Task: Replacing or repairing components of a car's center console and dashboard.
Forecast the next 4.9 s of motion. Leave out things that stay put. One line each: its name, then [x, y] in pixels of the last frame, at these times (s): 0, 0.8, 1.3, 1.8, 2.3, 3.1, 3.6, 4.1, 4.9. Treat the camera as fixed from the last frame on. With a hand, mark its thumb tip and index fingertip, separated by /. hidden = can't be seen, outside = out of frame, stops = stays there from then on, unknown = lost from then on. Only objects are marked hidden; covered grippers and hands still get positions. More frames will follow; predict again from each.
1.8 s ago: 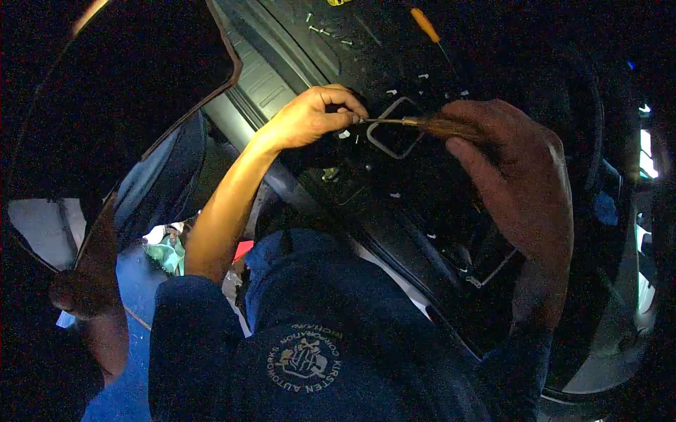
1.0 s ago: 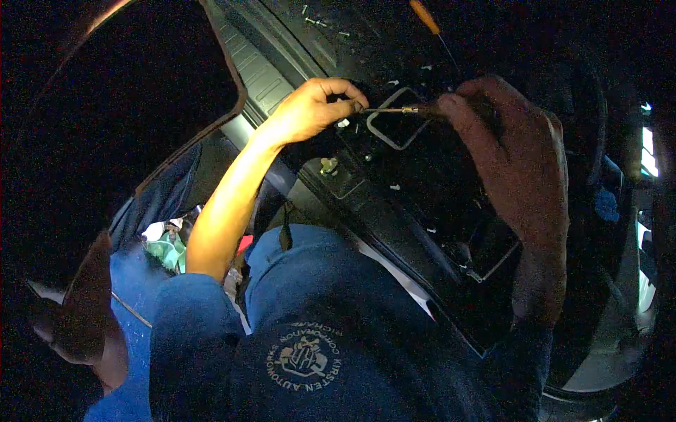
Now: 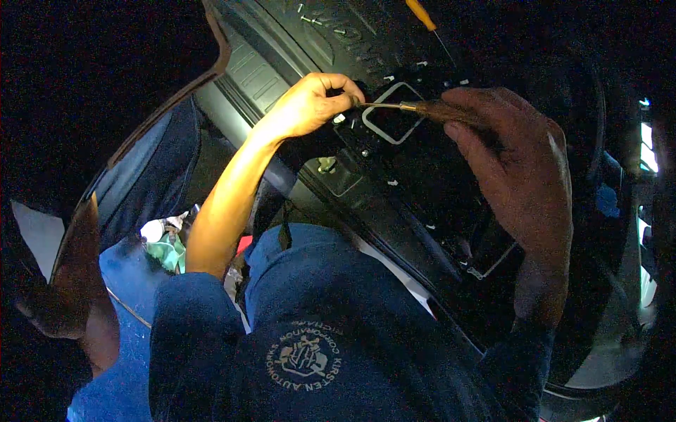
brown-handled screwdriver: [418, 108] [416, 110] [413, 100] [403, 102] [388, 101] [399, 96] [400, 87] [396, 80] [402, 85]
black dashboard center panel with air vents: [423, 161] [423, 161] [423, 161] [423, 161] [423, 161] [431, 166] [440, 163] [441, 159] [439, 156]
left hand: [352, 99]/[362, 102] [350, 101]/[362, 105] [345, 102]/[359, 101] [339, 105]/[350, 99] [334, 97]/[348, 92] [360, 133]/[350, 89] [372, 129]/[363, 93] stops
right hand: [461, 127]/[456, 97] [458, 130]/[453, 103] [452, 115]/[444, 78] [436, 107]/[441, 93] [410, 97]/[409, 90] [423, 92]/[430, 88] [413, 76]/[424, 76] [425, 78]/[424, 66] [418, 72]/[435, 72]

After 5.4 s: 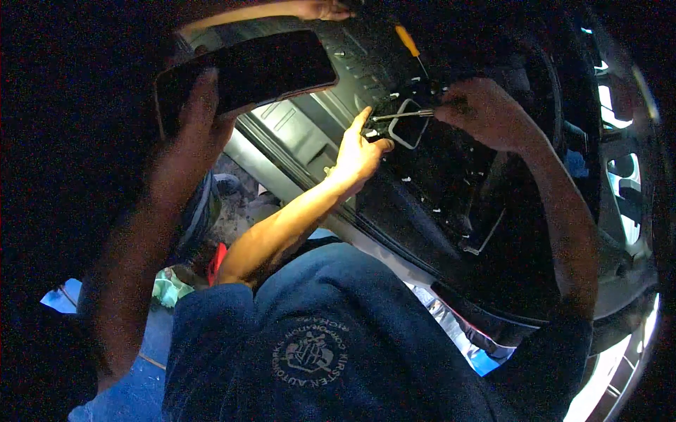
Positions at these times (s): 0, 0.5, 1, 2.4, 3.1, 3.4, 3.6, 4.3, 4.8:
brown-handled screwdriver: [427, 113] [430, 119] [427, 116] [426, 111] [377, 45] stops
black dashboard center panel with air vents: [447, 165] [443, 165] [442, 162] [448, 163] [454, 161] [457, 155] [473, 152] [475, 165] [406, 171]
left hand: [390, 145]/[370, 109] [393, 144]/[372, 110] [393, 145]/[375, 110] [396, 145]/[377, 109] [364, 150]/[357, 131] [379, 150]/[384, 128] [404, 146]/[411, 118] [396, 171]/[405, 147] [339, 178]/[357, 178]
right hand: [441, 116]/[450, 105] [455, 129]/[441, 109] [442, 123]/[443, 114] [439, 111]/[436, 100] [411, 176]/[427, 153] [402, 195]/[418, 182] [473, 186]/[487, 179] [527, 182]/[519, 171] [430, 143]/[429, 138]

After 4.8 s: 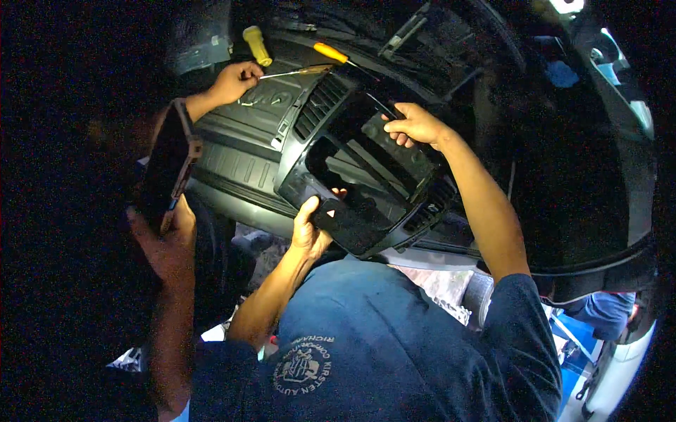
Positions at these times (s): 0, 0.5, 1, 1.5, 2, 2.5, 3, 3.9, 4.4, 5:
right hand: [386, 127]/[386, 123] [311, 112]/[317, 100] [329, 95]/[335, 93] [321, 102]/[319, 95] [325, 96]/[327, 92] [334, 107]/[333, 99] [333, 103]/[330, 93] [328, 109]/[326, 103] [336, 105]/[333, 102] [387, 103]/[388, 92]

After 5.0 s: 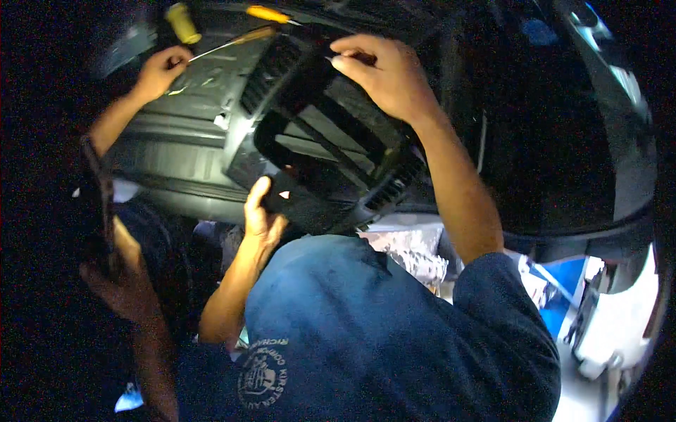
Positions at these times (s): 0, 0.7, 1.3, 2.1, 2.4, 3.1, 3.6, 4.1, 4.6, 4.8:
left hand: [264, 176]/[283, 171] [250, 164]/[269, 159] [245, 162]/[269, 160] [245, 164]/[266, 159] [248, 165]/[267, 159] [249, 166]/[267, 161] [245, 165]/[268, 163] [255, 165]/[275, 163] [249, 164]/[269, 160] [263, 169]/[280, 169]
right hand: [338, 64]/[338, 50] [405, 185]/[411, 179] [399, 188]/[405, 182] [402, 181]/[406, 176] [396, 185]/[403, 180] [400, 182]/[404, 179] [406, 175]/[410, 172] [403, 174]/[409, 172] [400, 178]/[406, 175] [408, 173]/[417, 167]

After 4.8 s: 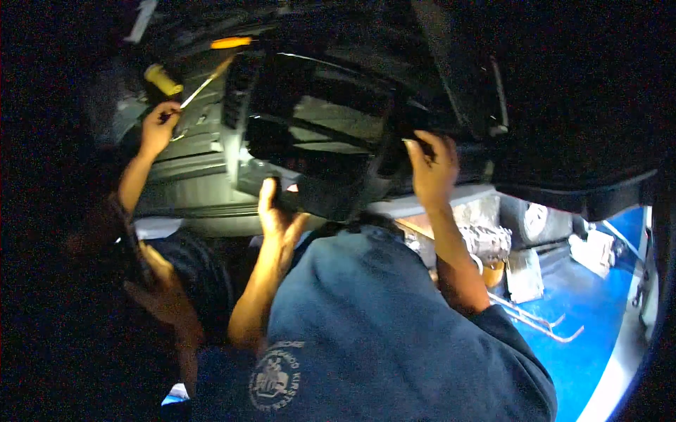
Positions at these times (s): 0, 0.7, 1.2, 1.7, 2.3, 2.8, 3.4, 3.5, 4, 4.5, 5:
black dashboard center panel with air vents: [315, 129] [320, 115] [315, 108] [315, 108] [315, 102] [313, 104] [316, 102] [316, 102] [317, 103] [312, 106] [312, 106]
left hand: [265, 179]/[284, 175] [297, 180]/[310, 175] [255, 192]/[261, 190] [229, 173]/[243, 169] [228, 163]/[243, 164] [237, 160]/[247, 157] [231, 161]/[240, 160] [234, 159]/[244, 156] [240, 158]/[250, 157] [210, 165]/[210, 161] [177, 114]/[179, 106]
right hand: [411, 143]/[418, 134] [428, 120]/[429, 117] [428, 102]/[425, 98] [401, 152]/[391, 160] [393, 145]/[384, 153] [394, 141]/[381, 152] [396, 141]/[380, 152] [395, 140]/[381, 150] [394, 143]/[381, 152] [435, 92]/[425, 99] [425, 83]/[419, 91]

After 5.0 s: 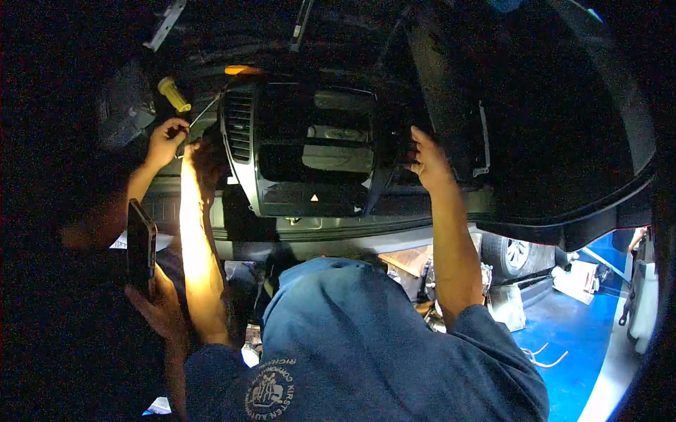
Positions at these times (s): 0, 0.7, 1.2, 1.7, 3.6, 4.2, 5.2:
black dashboard center panel with air vents: [315, 145] [324, 141] [325, 76] [210, 176] [333, 160] [331, 152] [329, 150]
left hand: [186, 131]/[189, 124] [133, 274]/[135, 248] [160, 258]/[149, 258] [135, 297]/[141, 274] [219, 152]/[218, 151] [240, 137]/[235, 145] [248, 142]/[244, 150]
right hand: [419, 128]/[412, 135] [408, 131]/[411, 131] [427, 134]/[477, 73] [298, 306]/[383, 89] [456, 180]/[456, 140] [405, 174]/[413, 146] [417, 136]/[417, 144]

